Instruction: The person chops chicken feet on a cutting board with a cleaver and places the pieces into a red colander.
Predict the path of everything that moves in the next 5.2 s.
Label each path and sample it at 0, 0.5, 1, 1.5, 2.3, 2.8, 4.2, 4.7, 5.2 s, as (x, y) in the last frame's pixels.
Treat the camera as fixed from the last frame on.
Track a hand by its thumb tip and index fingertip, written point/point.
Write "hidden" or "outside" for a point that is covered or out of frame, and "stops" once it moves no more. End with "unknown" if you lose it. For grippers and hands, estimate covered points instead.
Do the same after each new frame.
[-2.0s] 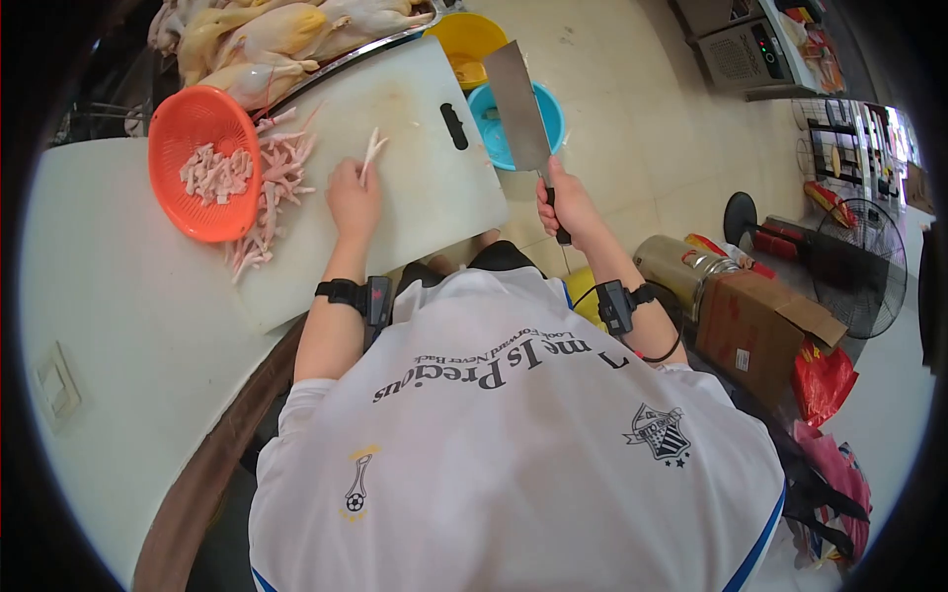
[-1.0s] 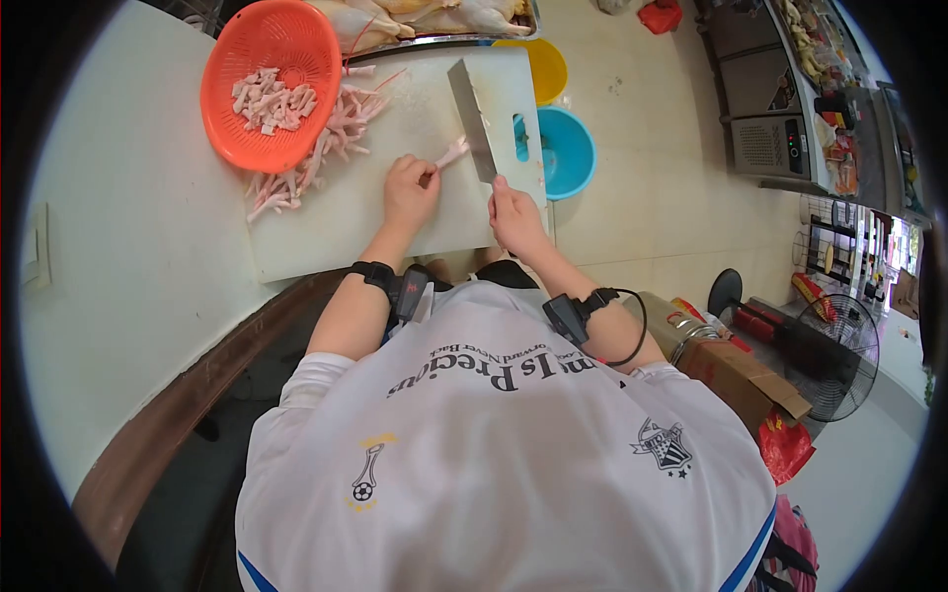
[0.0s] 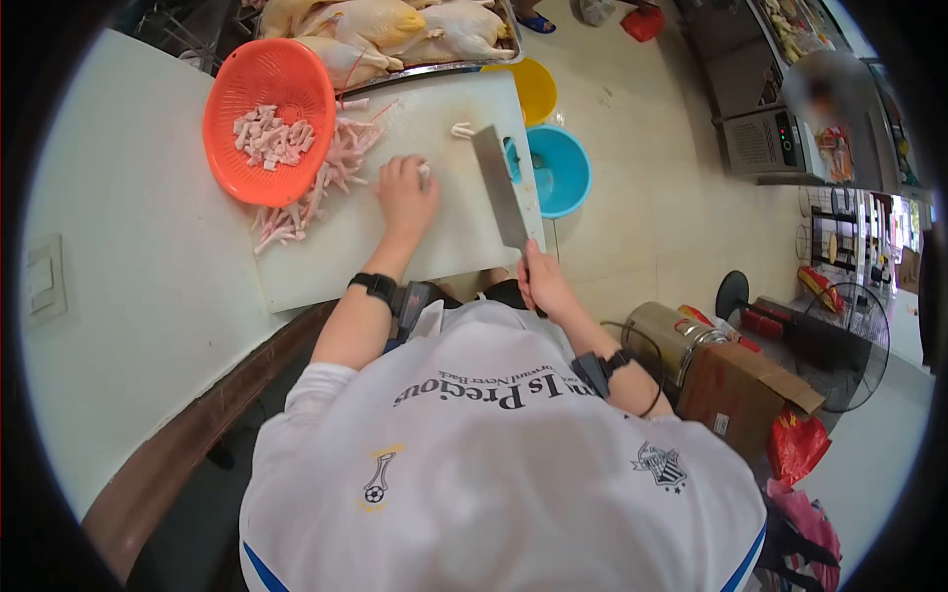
steel cleaver: (501, 189) (547, 185) (477, 154) (415, 126) (512, 183) (527, 178) (519, 168) (495, 175) (466, 150)
raw chicken foot: (425, 172) (425, 181) (433, 164) (421, 176) (414, 155) hidden hidden hidden hidden
raw chicken foot: hidden hidden hidden hidden hidden hidden (422, 210) (378, 171) (437, 196)
left hand: (429, 179)/(424, 167) (365, 105)/(354, 92) (427, 182)/(419, 175) (386, 222)/(374, 207) (416, 159)/(411, 152) (469, 134)/(461, 129) (412, 182)/(412, 182) (376, 198)/(360, 175) (424, 215)/(422, 208)
right hand: (526, 240)/(523, 280) (572, 234)/(561, 270) (514, 202)/(513, 241) (441, 163)/(449, 195) (543, 230)/(539, 268) (554, 226)/(544, 262) (548, 214)/(542, 253) (527, 222)/(526, 261) (499, 199)/(500, 240)

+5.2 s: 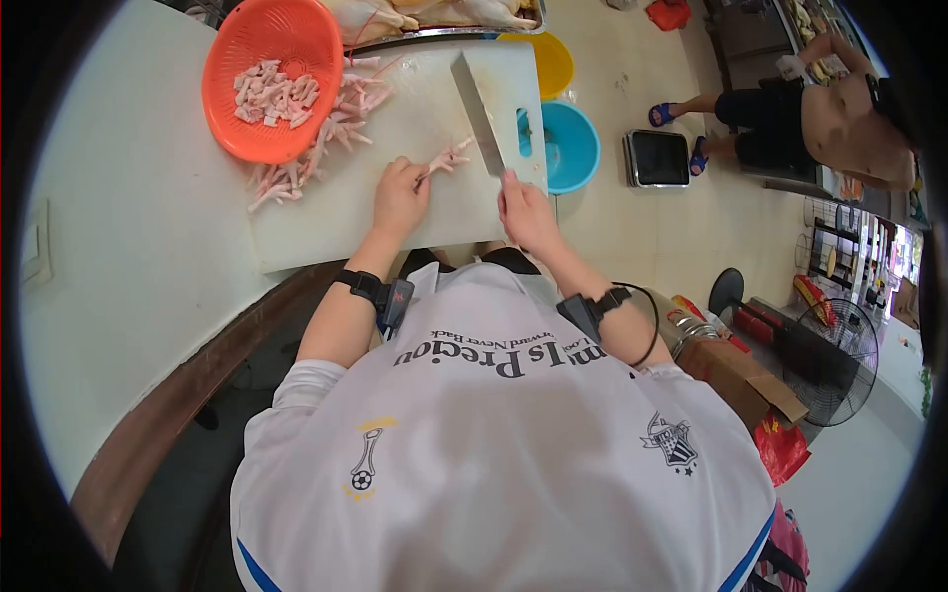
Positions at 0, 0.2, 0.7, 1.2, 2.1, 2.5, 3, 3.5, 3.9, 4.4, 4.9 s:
steel cleaver: (478, 117) (469, 66) (474, 105) (474, 154) (477, 158) (480, 150) (465, 120) (470, 154) (454, 162) (436, 183) (437, 188)
raw chicken foot: (443, 161) (443, 158) (438, 159) (426, 161) (403, 167) (437, 180) (460, 178) (427, 173) (423, 167) (429, 156) (432, 159)
left hand: (427, 180)/(427, 173) (426, 180)/(426, 174) (430, 184)/(428, 181) (420, 184)/(418, 182) (390, 184)/(391, 178) (423, 171)/(418, 165) (449, 167)/(445, 165) (415, 168)/(412, 166) (424, 182)/(414, 169) (421, 188)/(436, 159) (419, 189)/(433, 163)
right hand: (509, 171)/(506, 213) (494, 127)/(485, 170) (495, 169)/(491, 212) (497, 203)/(496, 244) (508, 204)/(514, 245) (509, 199)/(509, 240) (485, 184)/(485, 222) (490, 204)/(491, 240) (497, 212)/(513, 234) (481, 229)/(510, 236) (483, 232)/(512, 241)

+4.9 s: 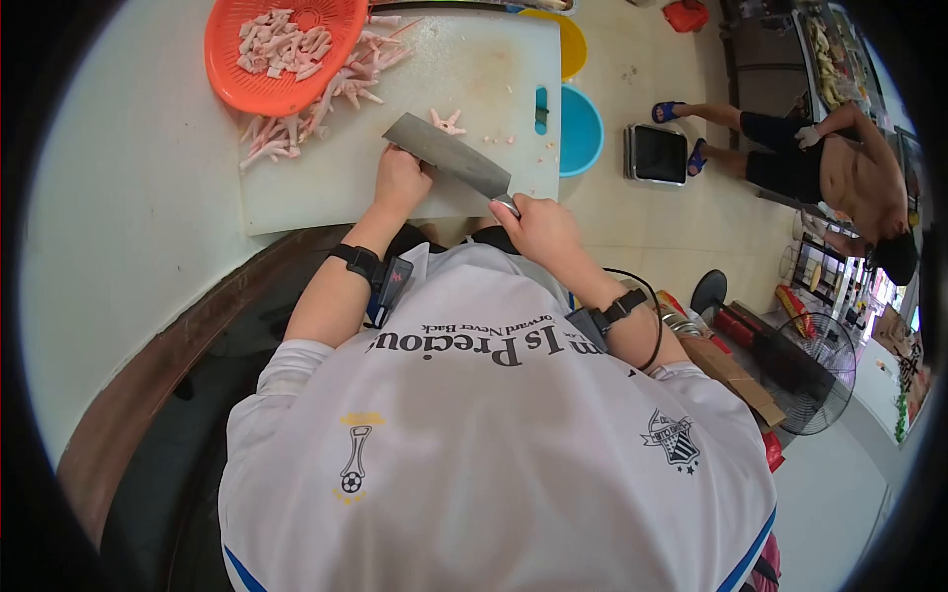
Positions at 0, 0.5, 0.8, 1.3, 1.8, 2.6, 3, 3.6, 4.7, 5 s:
steel cleaver: (449, 157) (427, 143) (417, 135) (405, 121) (533, 146) (479, 133) (471, 136) (474, 107) (616, 161) (647, 208)
raw chicken foot: (446, 126) (446, 123) (444, 122) (447, 121) (448, 135) (444, 131) (438, 129) (437, 122) (639, 92) hidden
left hand: (427, 156)/(446, 131) (424, 159)/(442, 136) (425, 164)/(439, 139) (421, 167)/(428, 156) (446, 137)/(439, 130) (438, 129)/(436, 125) (434, 131)/(429, 128) (434, 125)/(425, 121) (622, 89)/(639, 78) (491, 94)/(495, 74)
right hand: (494, 207)/(521, 220) (473, 187)/(506, 199) (463, 175)/(498, 187) (448, 161)/(481, 175) (560, 210)/(550, 251) (510, 187)/(501, 230) (495, 186)/(487, 231) (488, 161)/(469, 205) (612, 216)/(583, 245) (640, 255)/(612, 277)

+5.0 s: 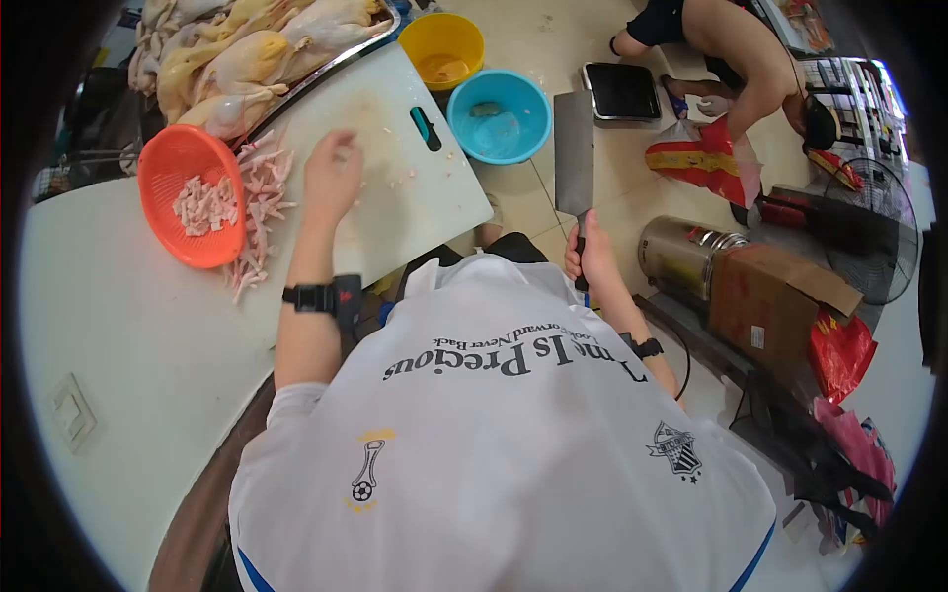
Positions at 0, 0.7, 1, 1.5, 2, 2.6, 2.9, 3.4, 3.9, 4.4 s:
steel cleaver: (573, 155) (422, 164) (407, 171) (332, 148) (331, 157) (375, 196) (341, 158) (296, 140) (324, 171) (319, 166)
raw chicken foot: hidden (361, 190) (344, 201) (356, 191) (355, 199) (330, 206) (343, 196) (344, 203) stops
left hand: (359, 153)/(353, 133) (334, 200)/(343, 204) (328, 216)/(317, 215) (353, 213)/(349, 210) (356, 216)/(352, 214) (344, 220)/(339, 229) (343, 216)/(337, 214) (333, 223)/(331, 218) (338, 223)/(336, 222) (338, 217)/(336, 215)
right hand: (593, 208)/(575, 246) (473, 202)/(486, 243) (459, 208)/(472, 248) (376, 187)/(395, 226) (363, 201)/(388, 232) (407, 232)/(431, 268) (380, 194)/(401, 240) (334, 182)/(358, 215) (364, 220)/(386, 250) (350, 204)/(377, 232)

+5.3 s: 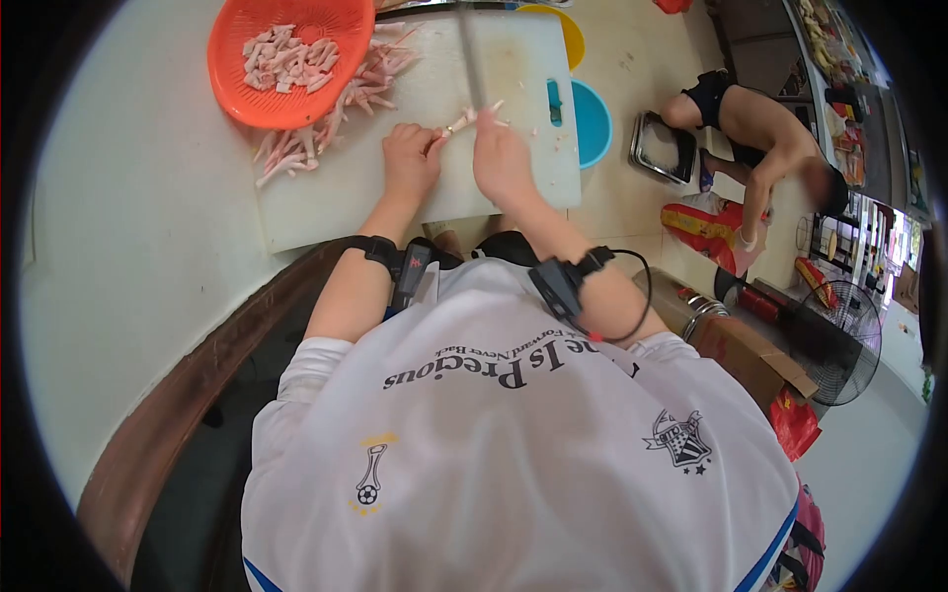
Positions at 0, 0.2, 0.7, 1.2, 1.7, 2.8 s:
steel cleaver: (471, 59) (455, 79) (488, 30) (474, 115) (508, 79) (592, 132)
left hand: (443, 141)/(440, 138) (442, 141)/(440, 138) (447, 142)/(443, 140) (445, 141)/(442, 141) (451, 142)/(447, 135) (456, 125)/(451, 113)
right hand: (480, 111)/(474, 143) (469, 134)/(471, 168) (504, 66)/(488, 122) (495, 163)/(495, 209) (541, 136)/(532, 184) (615, 189)/(604, 226)

